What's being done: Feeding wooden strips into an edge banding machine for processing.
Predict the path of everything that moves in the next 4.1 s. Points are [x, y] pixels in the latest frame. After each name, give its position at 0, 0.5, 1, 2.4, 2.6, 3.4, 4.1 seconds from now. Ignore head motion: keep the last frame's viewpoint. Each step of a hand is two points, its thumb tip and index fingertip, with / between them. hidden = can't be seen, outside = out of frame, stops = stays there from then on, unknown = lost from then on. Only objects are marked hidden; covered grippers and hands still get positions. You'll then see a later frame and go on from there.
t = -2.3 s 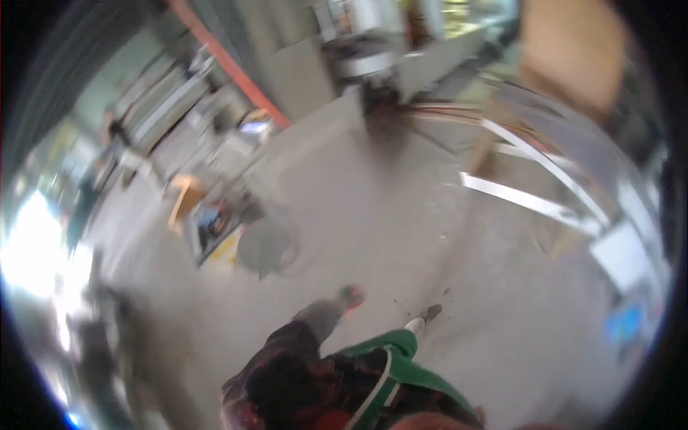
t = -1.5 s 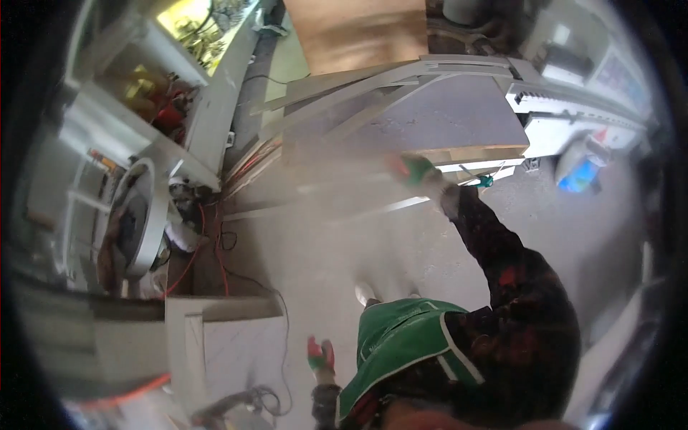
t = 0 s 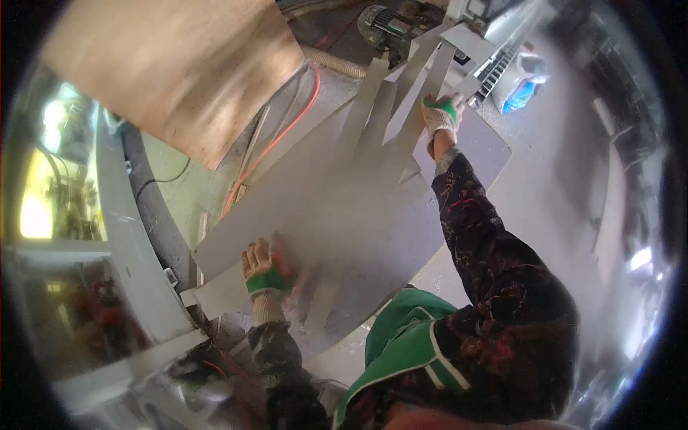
bundle of grey wooden strips: [360, 188] [358, 245] [351, 237] [362, 251] [342, 270] [312, 255] [312, 255]
left hand: [284, 266]/[270, 242] [301, 309]/[284, 282] [331, 287]/[304, 258] [370, 316]/[334, 315] [372, 306]/[341, 306] [350, 357]/[332, 343] [289, 386]/[279, 380]
right hand: [423, 100]/[452, 98] [435, 152]/[435, 151] [502, 168]/[495, 156] [402, 117]/[411, 119] [426, 136]/[425, 131] [316, 209]/[310, 183] [297, 316]/[304, 299]

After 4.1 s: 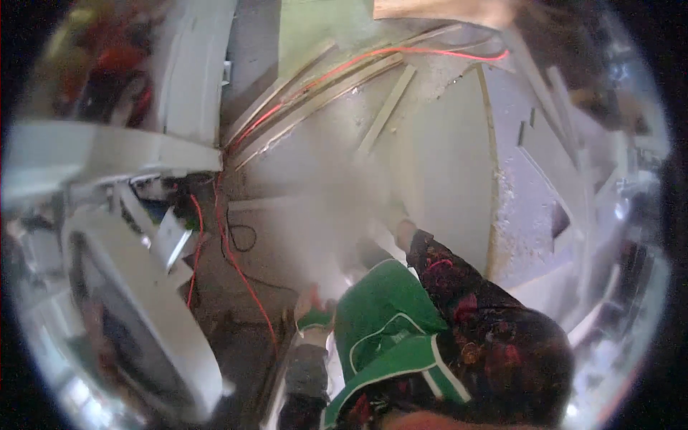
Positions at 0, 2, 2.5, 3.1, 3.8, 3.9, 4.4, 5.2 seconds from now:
bundle of grey wooden strips: [575, 183] [575, 183] [575, 183] [582, 211] [577, 216] [572, 213] [540, 205] [559, 280]
left hand: [330, 303]/[315, 288] [300, 186]/[330, 176] [510, 261]/[516, 238] [558, 245]/[560, 246] [561, 259]/[556, 248] [556, 269]/[553, 261] unknown
right hand: [384, 218]/[398, 204] [400, 323]/[400, 288] [501, 319]/[510, 287] [582, 278]/[584, 262] [593, 134]/[591, 117] [585, 144]/[581, 128] [571, 158]/[564, 151] [570, 256]/[562, 252]

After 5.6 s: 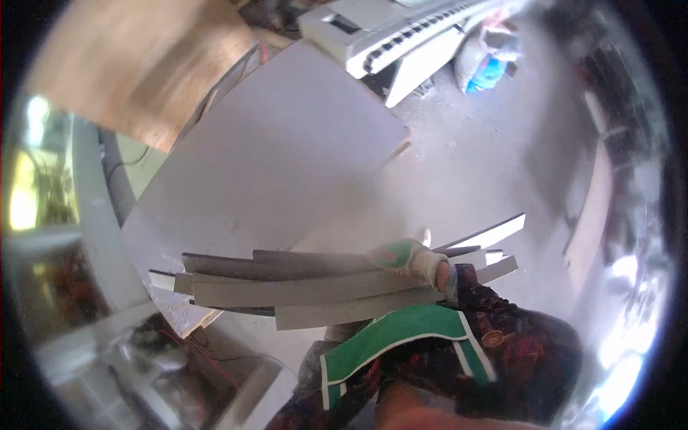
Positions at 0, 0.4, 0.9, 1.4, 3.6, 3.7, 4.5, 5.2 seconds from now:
bundle of grey wooden strips: [333, 285] [454, 196] [493, 125] [536, 79] outside outside outside outside
right hand: [378, 262]/[374, 257] [483, 211]/[475, 206] [512, 154]/[504, 157] [550, 104]/[543, 102] [554, 12]/[552, 10] [549, 7]/[547, 7] outside outside

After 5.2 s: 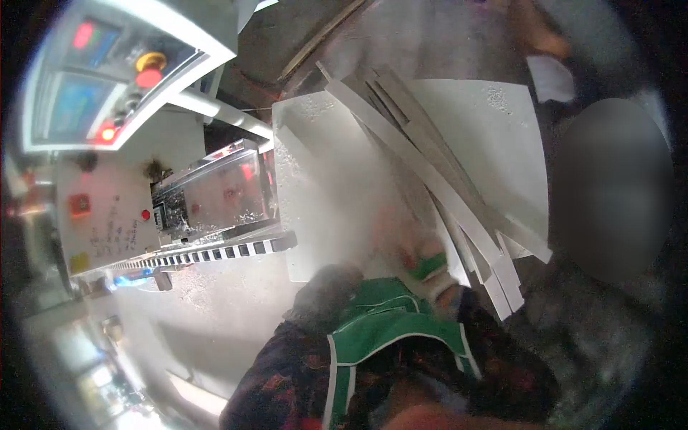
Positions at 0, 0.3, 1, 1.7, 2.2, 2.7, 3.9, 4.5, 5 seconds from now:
long grey wooden strip: hidden hidden [375, 184] [232, 197] [230, 176] [217, 181] [202, 187] [182, 191] [179, 190]
long grey wooden strip: hidden hidden hidden hidden hidden hidden [433, 187] [428, 177] [369, 200]
left hand: [378, 202]/[379, 202] [338, 241]/[342, 246] [404, 240]/[409, 232] [244, 206]/[243, 194] [237, 176]/[232, 174] [199, 189]/[198, 182] [217, 181]/[223, 180] [185, 183]/[196, 178] [235, 196]/[245, 173]
right hand: [399, 255]/[404, 229] [384, 250]/[392, 225] [447, 295]/[464, 269] [364, 179]/[346, 161] [338, 143]/[323, 127] [279, 165]/[276, 154] [259, 173]/[256, 168] [457, 212]/[466, 196] [468, 291]/[444, 278]

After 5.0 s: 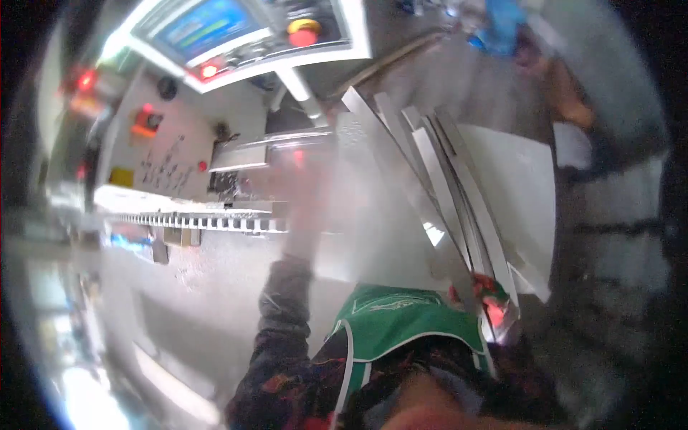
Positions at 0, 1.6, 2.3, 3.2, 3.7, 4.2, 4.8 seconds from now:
long grey wooden strip: [425, 199] [341, 148] [353, 151] [358, 147] [348, 153] [327, 152] [303, 154]
narrow grey wooden strip: hidden hidden hidden [521, 199] [514, 172] [505, 157] [505, 157]
left hand: [291, 179]/[307, 160] [290, 174]/[280, 164] [268, 163]/[266, 156] [266, 158]/[262, 152] [276, 167]/[265, 157] [295, 167]/[290, 158] [295, 164]/[288, 158]
right hand: [489, 288]/[468, 278] [441, 178]/[450, 151] [429, 237]/[431, 227] [533, 245]/[536, 236] [521, 209]/[532, 195] [412, 163]/[395, 141] [420, 161]/[407, 141]

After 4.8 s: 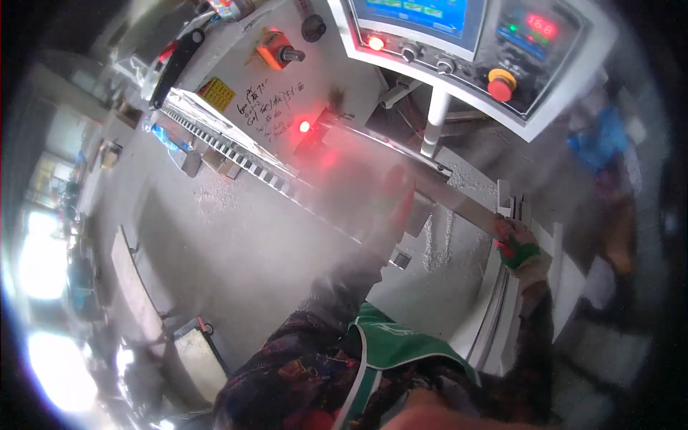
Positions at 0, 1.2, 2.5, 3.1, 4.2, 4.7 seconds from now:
long grey wooden strip: [419, 181] [421, 173] [376, 162] [354, 157] [379, 161] [379, 161]
left hand: [405, 183]/[398, 170] [404, 178]/[395, 170] [368, 159]/[368, 150] [340, 143]/[345, 136] [358, 281]/[362, 270] [403, 300]/[405, 287]
right hand: [497, 246]/[498, 223] [488, 234]/[484, 220] [399, 177]/[397, 165] [422, 196]/[423, 187] [486, 305]/[504, 298] [491, 338]/[508, 335]

